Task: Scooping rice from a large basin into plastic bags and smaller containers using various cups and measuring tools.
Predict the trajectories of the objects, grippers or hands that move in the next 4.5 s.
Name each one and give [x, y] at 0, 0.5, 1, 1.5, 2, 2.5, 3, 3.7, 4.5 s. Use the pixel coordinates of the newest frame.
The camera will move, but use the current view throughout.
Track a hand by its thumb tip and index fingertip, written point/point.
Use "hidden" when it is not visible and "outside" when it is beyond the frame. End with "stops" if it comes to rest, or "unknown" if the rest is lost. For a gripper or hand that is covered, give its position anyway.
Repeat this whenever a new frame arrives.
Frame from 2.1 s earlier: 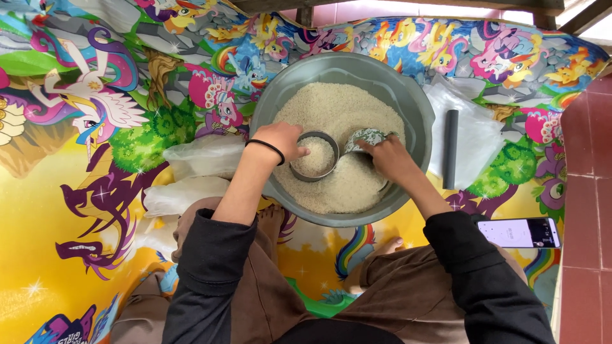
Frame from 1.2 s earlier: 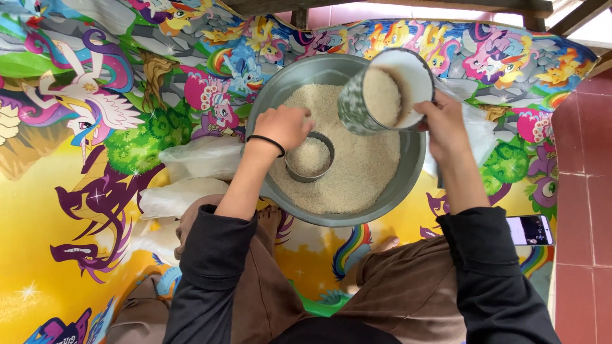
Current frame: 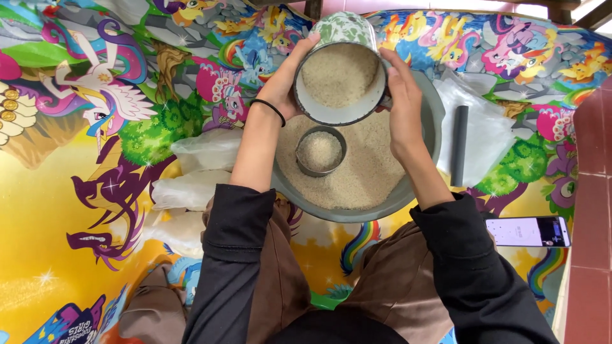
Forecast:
green and white marbled enamel mug: [341, 70] [341, 69] [337, 61] [339, 56] [337, 52] stops
left hand: [312, 38]/[328, 50] [314, 45]/[328, 50] [307, 43]/[322, 44] [313, 51]/[311, 28] [310, 55]/[308, 25] [309, 56]/[303, 23] [308, 58]/[302, 22] [307, 60]/[298, 21] [307, 62]/[296, 21]
right hand: [392, 71]/[379, 51] [387, 88]/[378, 52] [384, 87]/[377, 49] [386, 90]/[379, 46] [384, 91]/[379, 46] stops

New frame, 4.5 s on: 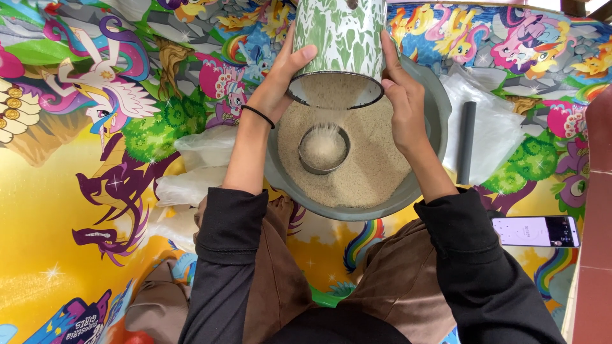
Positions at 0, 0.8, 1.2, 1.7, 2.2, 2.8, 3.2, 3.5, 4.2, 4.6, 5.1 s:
green and white marbled enamel mug: [338, 45] [340, 45] [342, 44] [339, 57] [344, 57] [346, 51] [343, 50] [343, 52] [338, 54] [344, 57] [358, 55]
left hand: [311, 55]/[301, 15] [313, 56]/[303, 15] [312, 53]/[297, 15] [304, 48]/[312, 21] [304, 45]/[318, 31] [315, 48]/[315, 14] [319, 60]/[304, 14] [319, 65]/[304, 15] [316, 70]/[300, 16] [321, 74]/[304, 17] [336, 72]/[317, 18]
right hand: [386, 87]/[382, 39] [388, 89]/[382, 40] [388, 81]/[387, 32] [386, 76]/[385, 44] [394, 70]/[385, 48] [399, 74]/[393, 33] [395, 89]/[390, 37] [393, 91]/[389, 39] [390, 93]/[387, 43] [394, 96]/[394, 44] [408, 95]/[408, 44]

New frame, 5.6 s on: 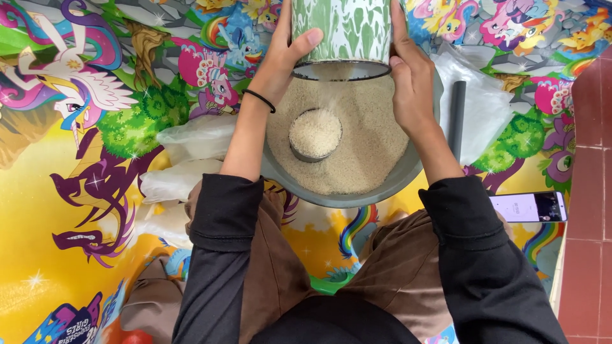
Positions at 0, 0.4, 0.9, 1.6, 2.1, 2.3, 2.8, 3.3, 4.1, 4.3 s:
green and white marbled enamel mug: [341, 27] [325, 27] [327, 28] [342, 40] [329, 49] [325, 48] [341, 51] [336, 58] [346, 60] [365, 88]
left hand: [317, 40]/outside [299, 41]/outside [303, 42]/outside [318, 67]/outside [304, 82]/[289, 0] [303, 82]/outside [323, 84]/outside [314, 91]/outside [306, 49]/[329, 42] [324, 59]/[333, 71]
right hand: [395, 64]/[392, 7] [378, 64]/[377, 6] [380, 66]/[378, 9] [389, 82]/[390, 30] [370, 94]/[373, 47] [367, 96]/[368, 45] [385, 87]/[389, 31] [379, 89]/[390, 40] [385, 72]/[394, 32] [402, 64]/[403, 50]

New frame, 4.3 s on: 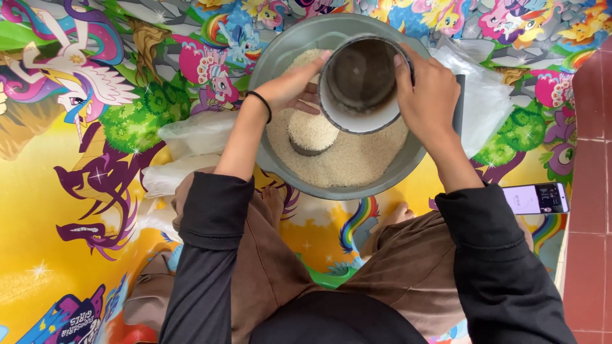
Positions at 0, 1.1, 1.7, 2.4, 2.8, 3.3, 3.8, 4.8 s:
green and white marbled enamel mug: [364, 83] [462, 175] [447, 144] [433, 134] stops
gray plastic pipe: [459, 117] [459, 117] [459, 117] [442, 114] [443, 116] [447, 117] [513, 60] [310, 83]
left hand: [323, 55]/[332, 66] [287, 103]/[274, 84] [283, 99]/[271, 89] [295, 98]/[294, 84] [294, 98]/[291, 83] [290, 107]/[288, 81] [273, 108]/[281, 82] [266, 101]/[258, 60]
right hand: [402, 59]/[403, 45] [481, 171]/[480, 180] [447, 166]/[450, 166] [436, 138]/[440, 144] [428, 139]/[436, 145] [436, 145]/[449, 148] [495, 97]/[508, 93] [360, 93]/[355, 74]

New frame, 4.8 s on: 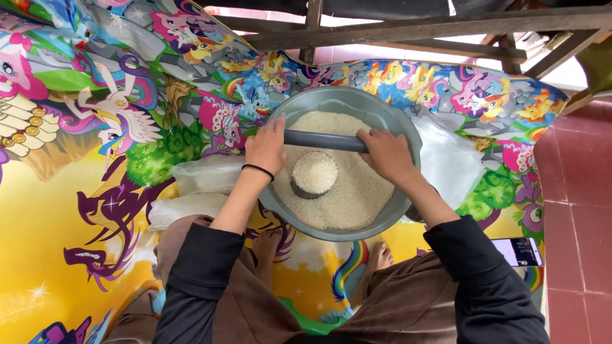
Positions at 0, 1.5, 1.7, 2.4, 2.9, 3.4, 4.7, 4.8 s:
left hand: [283, 152]/[280, 119] [285, 157]/[284, 142] [286, 160]/[284, 145] [285, 158]/[285, 144] [286, 160]/[286, 146] stops

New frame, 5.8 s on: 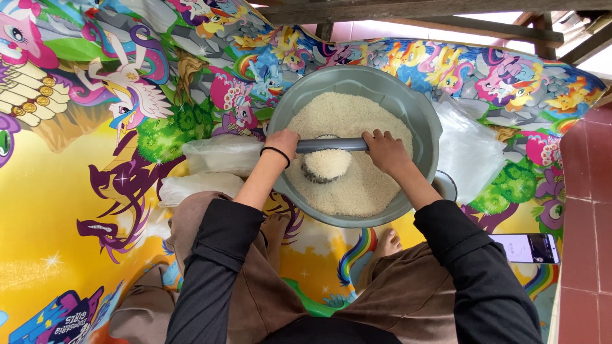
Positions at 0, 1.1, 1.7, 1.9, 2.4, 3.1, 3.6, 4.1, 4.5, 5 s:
gray plastic pipe: [331, 144] [332, 146] [332, 148] [332, 148] [333, 149] [333, 152] [333, 153] stops
right hand: [368, 150]/[367, 137] [369, 151]/[367, 138] [369, 153]/[368, 141] [369, 154]/[368, 140] [370, 154]/[368, 140] [371, 157]/[369, 143] [372, 160]/[371, 147] stops

